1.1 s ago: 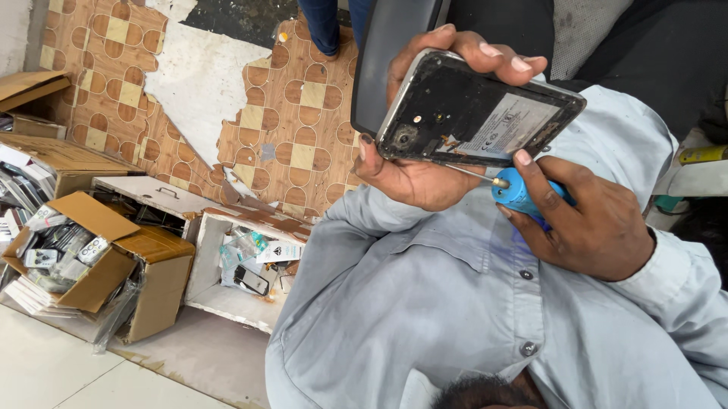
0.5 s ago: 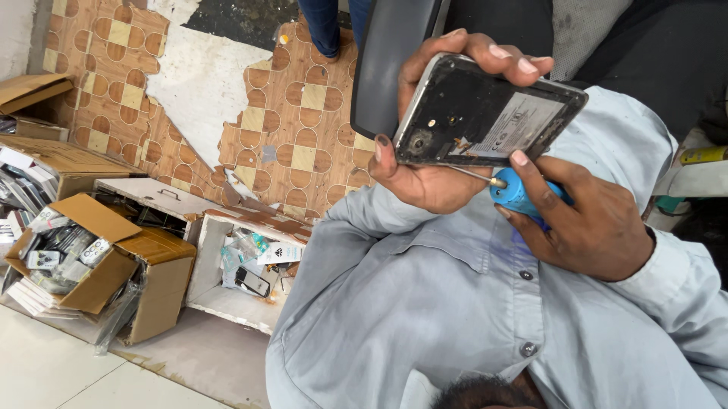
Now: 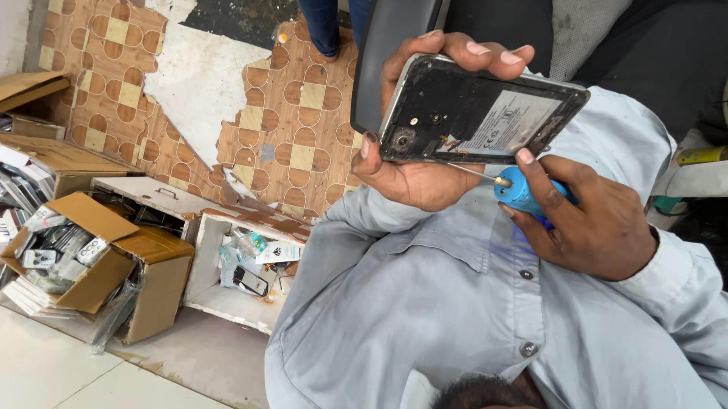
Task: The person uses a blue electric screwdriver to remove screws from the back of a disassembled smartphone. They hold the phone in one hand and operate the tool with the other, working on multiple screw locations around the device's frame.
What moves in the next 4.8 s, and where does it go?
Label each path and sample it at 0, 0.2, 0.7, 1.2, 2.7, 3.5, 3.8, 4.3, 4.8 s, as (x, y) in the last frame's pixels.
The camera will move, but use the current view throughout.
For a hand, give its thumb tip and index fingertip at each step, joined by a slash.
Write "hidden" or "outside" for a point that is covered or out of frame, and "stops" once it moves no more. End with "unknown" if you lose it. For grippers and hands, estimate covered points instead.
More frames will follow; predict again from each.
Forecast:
black smartphone with back cover removed: (480, 111) (481, 111) (487, 113) (487, 116) (495, 116) (498, 122) (499, 123) stops
left hand: (357, 144)/(433, 63) (359, 144)/(434, 63) (364, 147)/(439, 67) (368, 153)/(433, 68) (373, 149)/(446, 68) (380, 156)/(457, 74) (380, 158)/(458, 70) (381, 152)/(459, 75) (386, 155)/(457, 78)
right hand: (514, 209)/(521, 157) (513, 209)/(519, 155) (507, 209)/(514, 158) (505, 211)/(511, 159) (506, 213)/(514, 163) (508, 214)/(513, 166) (509, 214)/(514, 167) (511, 217)/(513, 170) (511, 211)/(516, 164)

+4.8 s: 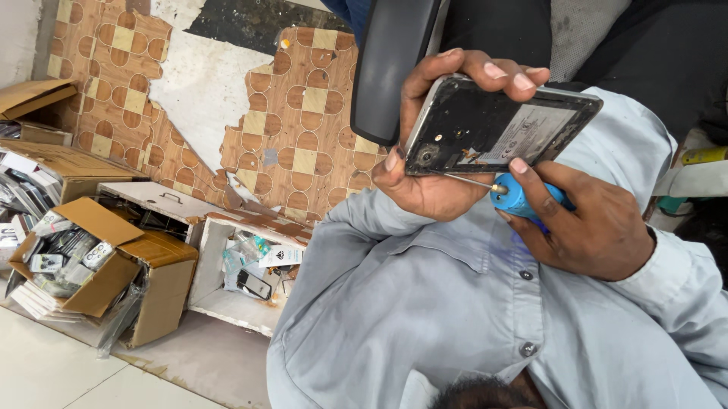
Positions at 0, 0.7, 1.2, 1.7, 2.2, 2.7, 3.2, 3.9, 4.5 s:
black smartphone with back cover removed: (499, 126) (490, 121) (499, 126) (502, 126) (502, 124) (486, 120) (495, 128) (535, 146) (538, 146)
blue electric screwdriver: (522, 197) (526, 194) (524, 197) (524, 198) (525, 201) (528, 197) (526, 198) (577, 194) (570, 191)
left hand: (384, 158)/(452, 83) (372, 154)/(443, 77) (379, 149)/(459, 74) (381, 152)/(465, 74) (375, 146)/(459, 71) (375, 139)/(454, 74) (381, 142)/(471, 75) (491, 34)/(596, 83) (498, 116)/(542, 111)
right hand: (511, 212)/(514, 165) (513, 210)/(520, 160) (512, 214)/(517, 166) (509, 216)/(517, 166) (511, 216)/(518, 167) (516, 213)/(519, 165) (513, 214)/(517, 166) (567, 217)/(545, 157) (560, 207)/(537, 158)

